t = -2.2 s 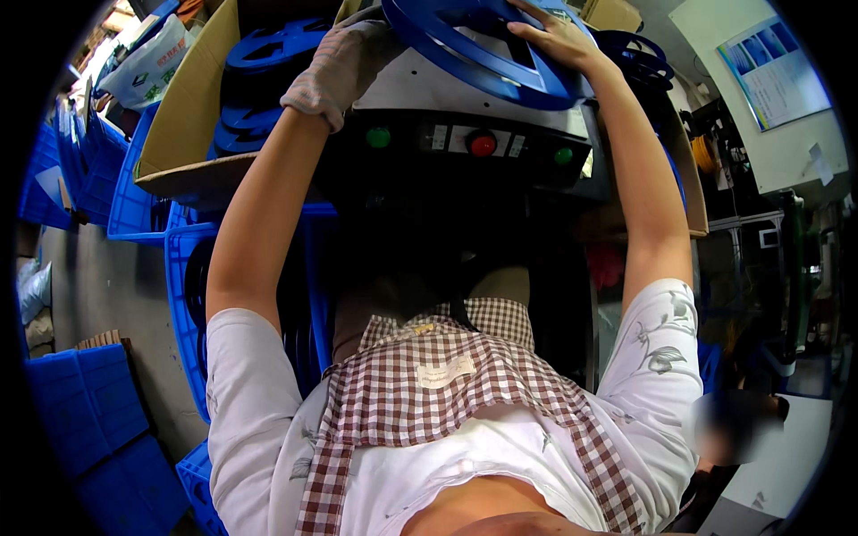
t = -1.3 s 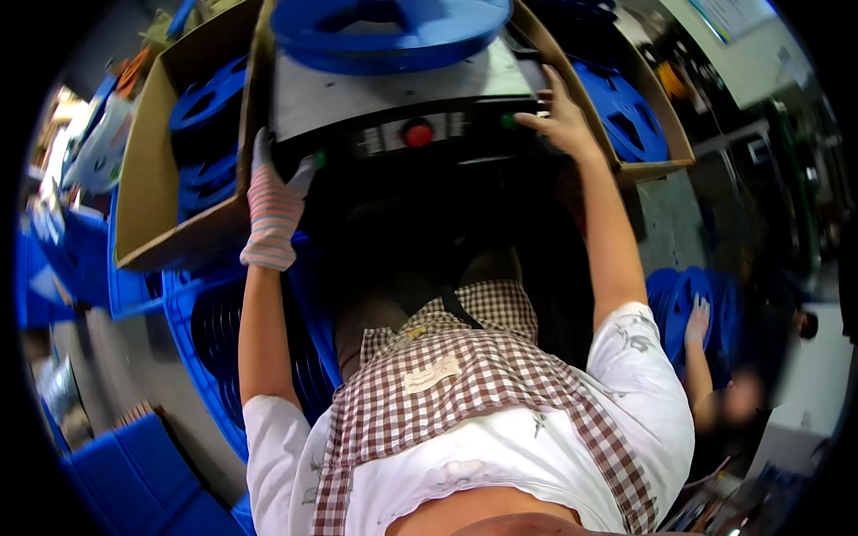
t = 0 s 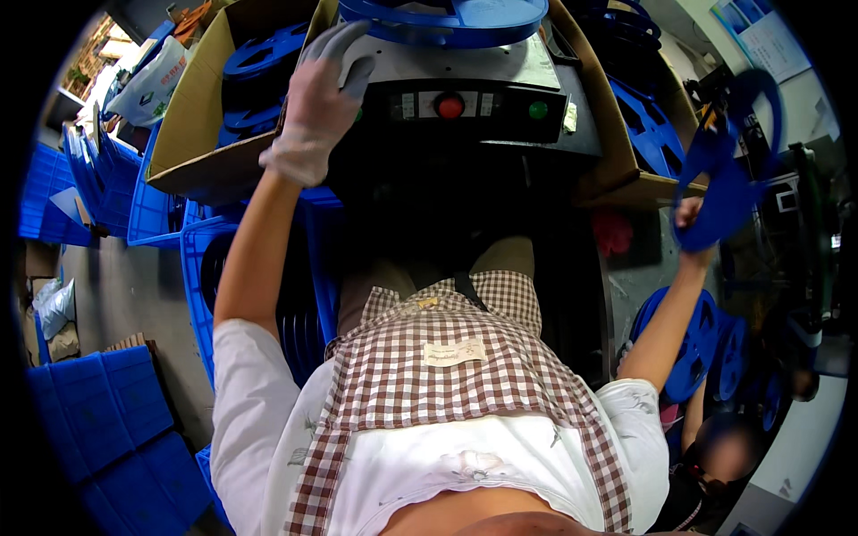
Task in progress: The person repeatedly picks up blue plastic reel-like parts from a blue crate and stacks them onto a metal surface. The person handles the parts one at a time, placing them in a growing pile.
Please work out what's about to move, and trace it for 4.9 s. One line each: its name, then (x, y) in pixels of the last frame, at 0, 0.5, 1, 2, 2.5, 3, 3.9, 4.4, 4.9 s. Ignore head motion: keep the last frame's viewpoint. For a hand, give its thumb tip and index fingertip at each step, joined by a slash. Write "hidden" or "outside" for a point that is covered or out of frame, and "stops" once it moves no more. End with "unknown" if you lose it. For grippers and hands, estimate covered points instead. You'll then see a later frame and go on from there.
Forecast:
assembled blue plastic reel: (442, 15) (463, 12) hidden hidden hidden hidden hidden hidden hidden
blue plastic reel half: (728, 158) (681, 249) (659, 225) (583, 177) (669, 141) (684, 158) (573, 208) (620, 242) (442, 230)
blue plastic reel half: (265, 54) (265, 54) (265, 54) (265, 54) (265, 54) (267, 58) (508, 173) (536, 173) (355, 205)
left hand: (362, 63)/(363, 32) (400, 12)/(404, 1) unknown
right hand: (721, 205)/(701, 184) (679, 279)/(648, 244) (679, 266)/(633, 222) (638, 218)/(574, 180) (695, 200)/(641, 153) (698, 193)/(652, 174) (559, 174)/(476, 147) (556, 165)/(491, 131) (442, 160)/(453, 94)

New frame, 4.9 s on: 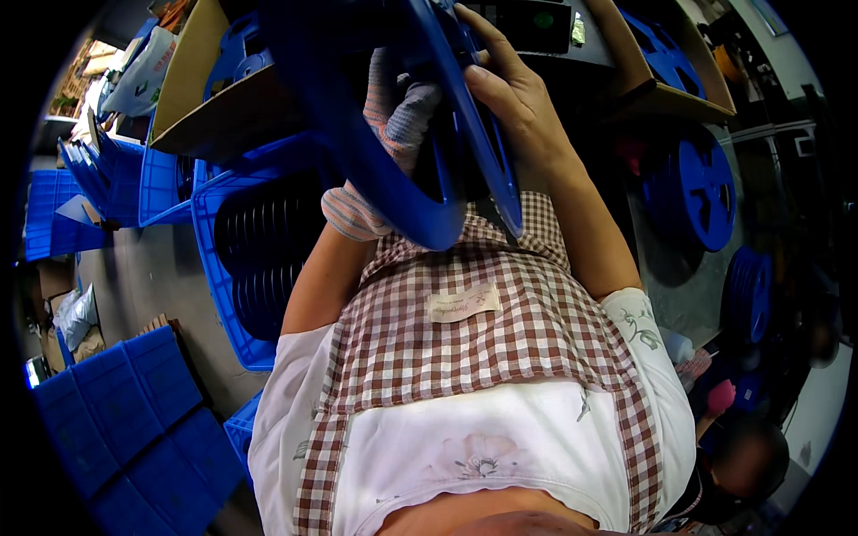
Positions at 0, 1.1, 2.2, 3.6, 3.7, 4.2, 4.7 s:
blue plastic reel half: (472, 114) outside outside outside outside outside hidden
blue plastic reel half: (373, 114) (416, 1) outside outside outside outside hidden
blue plastic reel half: hidden (642, 23) (642, 23) (715, 63) (746, 91) (703, 173) (671, 155)
left hand: (431, 103)/(381, 36) (348, 17)/outside (351, 33)/(319, 5) (318, 62)/(303, 50) (322, 49)/(304, 31) outside unknown
right hand: (461, 74)/(466, 15) (481, 3)/outside outside (726, 93)/(735, 88) (740, 114)/(739, 101) (683, 203)/(672, 175) (682, 190)/(650, 148)

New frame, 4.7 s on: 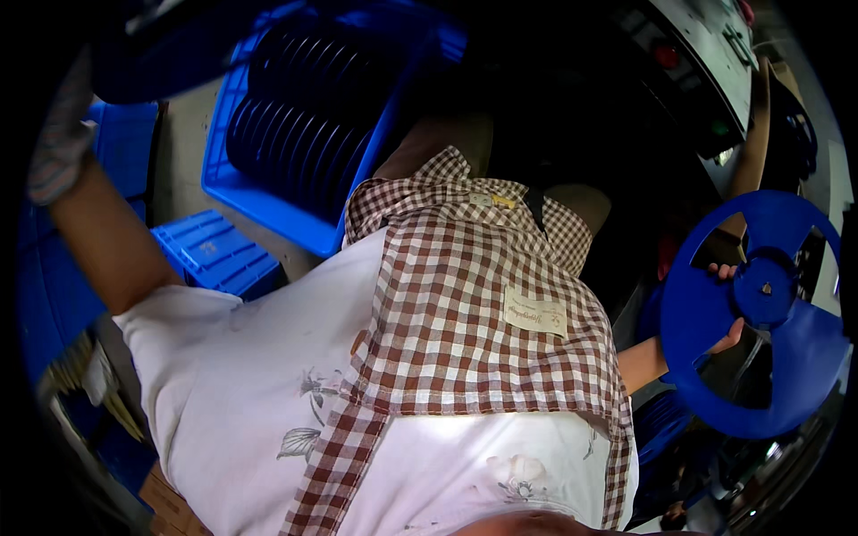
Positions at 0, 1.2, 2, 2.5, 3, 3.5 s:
blue plastic reel half: (760, 303) (778, 308) (783, 354) (783, 204) (793, 239) (767, 233)
blue plastic reel half: hidden hidden outside hidden outside (694, 130)
right hand: (740, 325)/(740, 269) (747, 350)/(766, 269) (744, 385)/(766, 326) (734, 231)/(775, 213) (732, 214)/(778, 200) (683, 150)/(686, 99)

